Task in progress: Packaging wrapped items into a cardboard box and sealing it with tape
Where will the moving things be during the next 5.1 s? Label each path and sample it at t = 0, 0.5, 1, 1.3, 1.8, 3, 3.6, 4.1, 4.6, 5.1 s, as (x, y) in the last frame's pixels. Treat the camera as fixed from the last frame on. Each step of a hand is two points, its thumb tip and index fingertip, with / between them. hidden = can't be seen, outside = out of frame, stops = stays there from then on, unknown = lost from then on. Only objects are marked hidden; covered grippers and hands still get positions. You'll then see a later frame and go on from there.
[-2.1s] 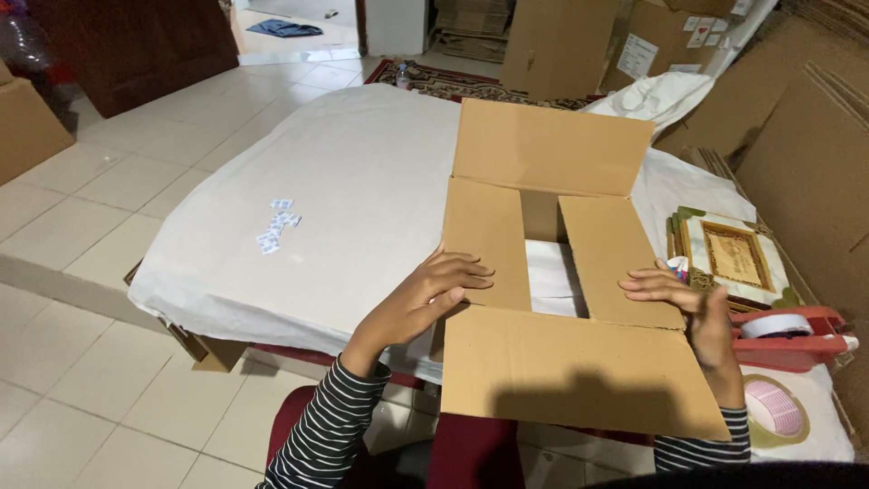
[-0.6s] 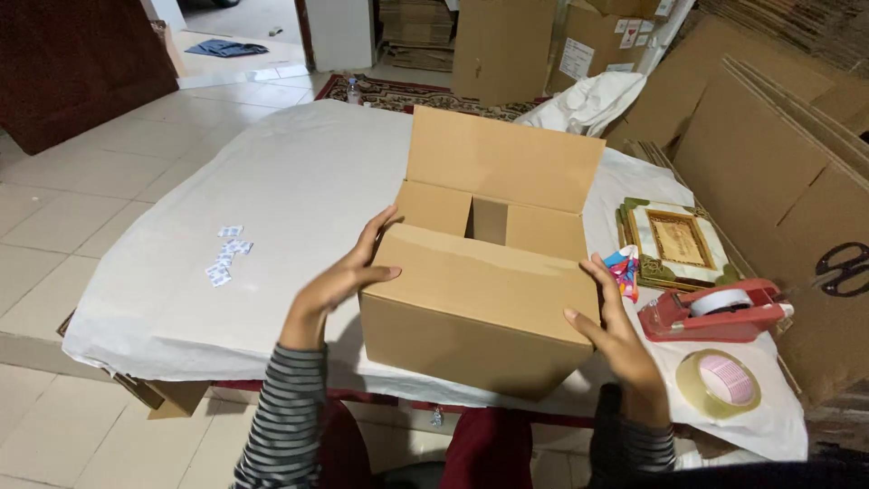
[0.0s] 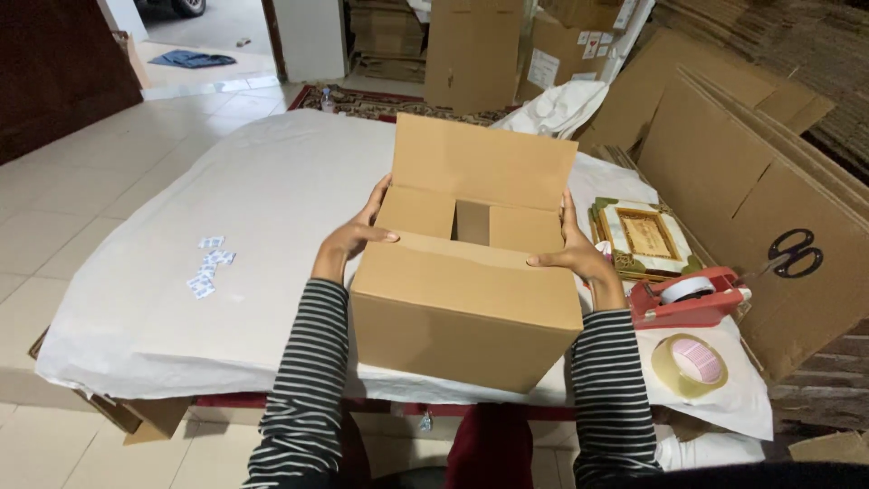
left hand: (399, 243)/(391, 174) (396, 242)/(397, 192) (392, 224)/(396, 210) (391, 231)/(397, 216) (405, 244)/(382, 233) (423, 267)/(420, 251) (447, 277)/(439, 252) (449, 279)/(424, 247) (447, 268)/(424, 248) (456, 272)/(421, 257)
right hand: (536, 262)/(571, 190) (550, 272)/(558, 230) (577, 263)/(536, 261) (543, 277)/(532, 263) (455, 305)/(494, 258) (446, 329)/(481, 262) (419, 328)/(460, 255) (430, 321)/(475, 262) (494, 294)/(538, 263) (514, 291)/(572, 265)

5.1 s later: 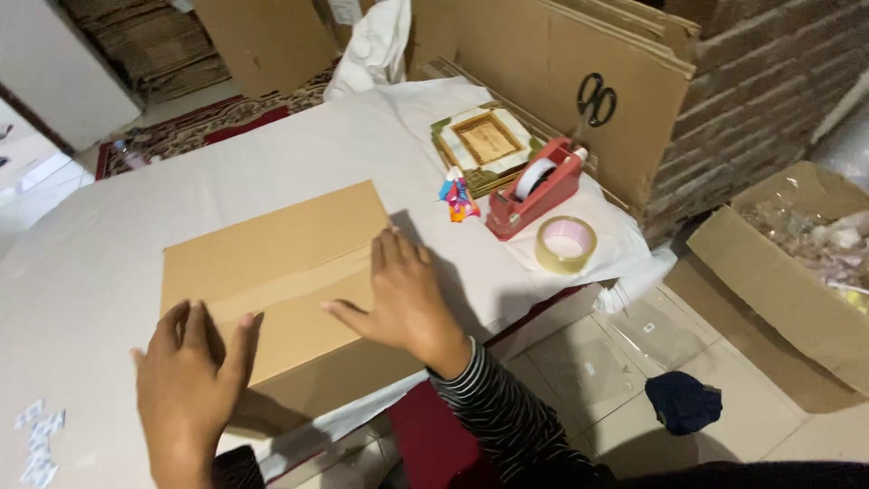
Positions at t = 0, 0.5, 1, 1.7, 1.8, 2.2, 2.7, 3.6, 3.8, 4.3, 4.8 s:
brown cardboard box: (285, 306) (291, 308) (288, 307) (297, 315) (300, 319) stops
roll of clear packing tape: (565, 244) (565, 244) (565, 245) (474, 258) (436, 261) (311, 267) (288, 257) (314, 263) (317, 266) (325, 245) (317, 243)
left hand: (249, 322)/(212, 323) (256, 334)/(217, 290) (236, 345)/(260, 316) (270, 331)/(269, 286) (292, 332)/(286, 288) (310, 325)/(293, 272) (279, 302)/(251, 274) (299, 315)/(264, 282) (300, 318)/(267, 281) (297, 293)/(261, 256) (294, 287)/(254, 248)
right hand: (325, 305)/(378, 236) (371, 307)/(394, 238) (550, 269)/(575, 250) (487, 270)/(476, 297) (434, 284)/(446, 299) (324, 294)/(334, 303) (316, 247)/(306, 233) (349, 237)/(355, 259) (354, 248)/(361, 260) (368, 228)/(363, 242) (363, 198)/(380, 219)

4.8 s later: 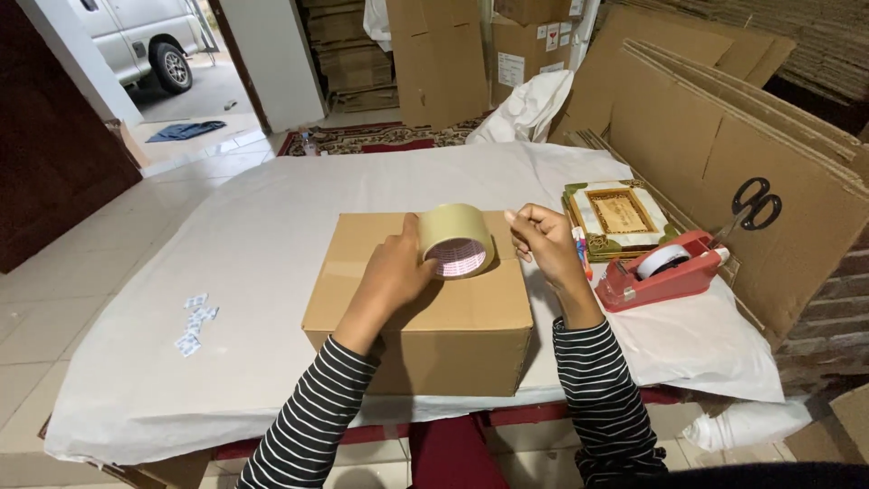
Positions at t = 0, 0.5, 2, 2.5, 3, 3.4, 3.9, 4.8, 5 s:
left hand: (433, 264)/(415, 226) (453, 265)/(412, 257) (439, 265)/(420, 247) (421, 255)/(405, 246) (422, 249)/(424, 193) (419, 229)/(456, 195) (445, 242)/(454, 193) (420, 241)/(442, 197) (418, 243)/(437, 198)
right hand: (509, 214)/(516, 235) (526, 228)/(523, 246) (520, 241)/(513, 256) (505, 244)/(505, 254) (556, 222)/(550, 232) (552, 244)/(547, 258) (561, 250)/(555, 266) (570, 263)/(564, 275) (565, 262)/(560, 278)

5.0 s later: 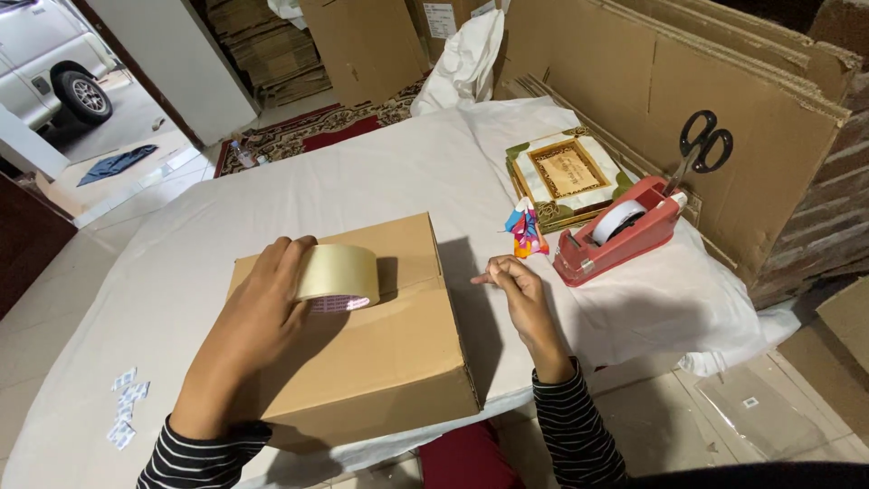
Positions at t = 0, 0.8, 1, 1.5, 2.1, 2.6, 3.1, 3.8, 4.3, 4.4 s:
left hand: (303, 303)/(314, 241) (303, 304)/(311, 247) (302, 303)/(309, 246) (298, 303)/(311, 246) (298, 314)/(317, 256) (303, 312)/(317, 257) (306, 314)/(320, 256) (312, 317)/(323, 260) (311, 315)/(306, 250) (307, 319)/(302, 258)
right hand: (495, 267)/(493, 286) (484, 283)/(475, 288) (505, 258)/(499, 275) (497, 262)/(497, 282) (490, 271)/(491, 288) (466, 295)/(453, 286) (492, 280)/(497, 267) (467, 307)/(444, 254) (436, 340)/(440, 260) (438, 338)/(440, 259)

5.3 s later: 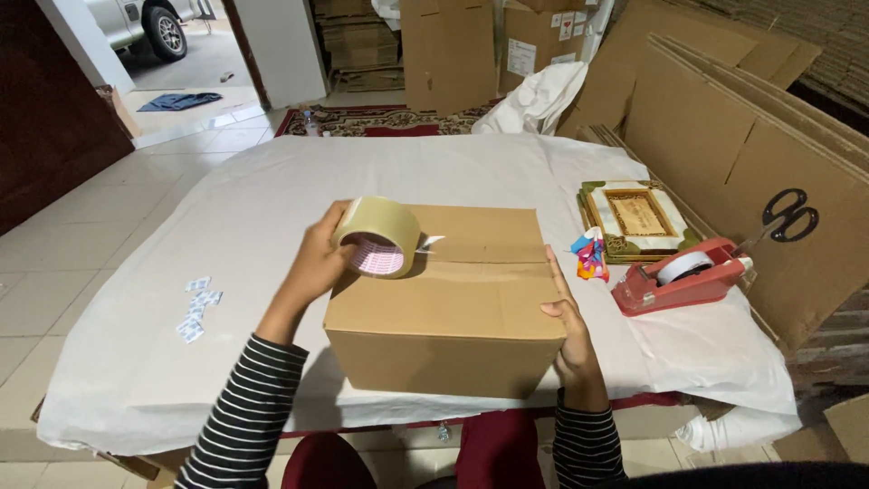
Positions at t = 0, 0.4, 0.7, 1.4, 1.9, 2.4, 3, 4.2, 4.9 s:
roll of clear packing tape: (377, 238) (373, 239) (361, 238) (353, 232) (310, 246) (315, 264) (317, 270) stops
left hand: (354, 249)/(367, 207) (352, 260)/(356, 226) (344, 244)/(336, 219) (338, 233)/(334, 207) (294, 242)/(291, 215) (301, 261)/(301, 233) (303, 268)/(305, 243) (304, 270)/(311, 248) (309, 266)/(314, 248)
right hand: (553, 302)/(559, 246) (558, 301)/(563, 249) (551, 303)/(557, 250) (548, 302)/(554, 245) (547, 301)/(554, 244) (567, 304)/(571, 247) (547, 308)/(534, 251) (484, 316)/(460, 265) (484, 318)/(467, 259)

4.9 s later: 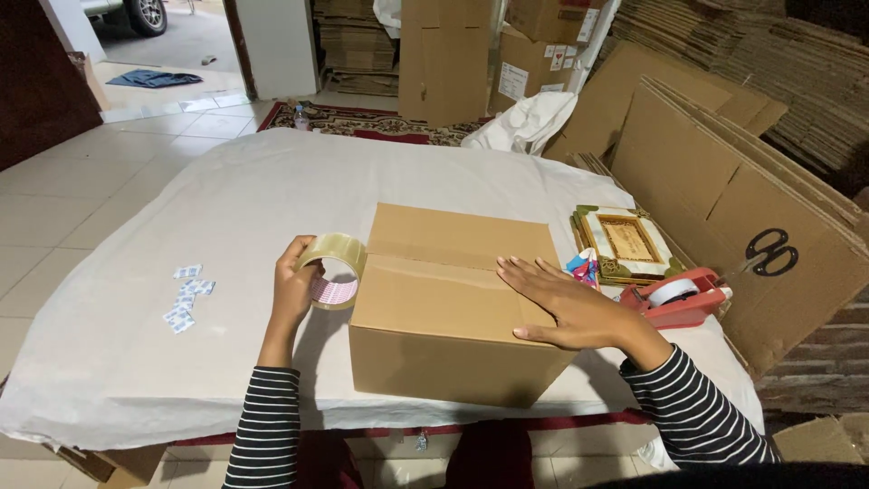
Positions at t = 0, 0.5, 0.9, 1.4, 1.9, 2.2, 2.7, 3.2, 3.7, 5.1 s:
brown cardboard box: (462, 304) (462, 304) (462, 304) (462, 304) (462, 304) (462, 304) (459, 302) (460, 302) (457, 304) (445, 270)
roll of clear packing tape: (333, 270) (334, 271) (337, 272) (337, 273) (330, 273) (327, 272) (324, 270) (324, 272) (323, 273) (351, 316)
left hand: (316, 266)/(324, 247) (315, 271)/(323, 248) (319, 269)/(328, 247) (321, 269)/(329, 248) (315, 272)/(323, 249) (310, 267)/(317, 249) (310, 267)/(315, 248) (309, 270)/(316, 248) (308, 269)/(313, 249) (325, 333)/(322, 303)
right hand: (511, 335)/(493, 273) (515, 345)/(495, 279) (462, 340)/(431, 274) (394, 328)/(364, 262) (512, 319)/(482, 286) (557, 320)/(534, 290) (545, 314)/(541, 262) (552, 300)/(543, 273) (529, 306)/(508, 268) (504, 279)/(538, 250)

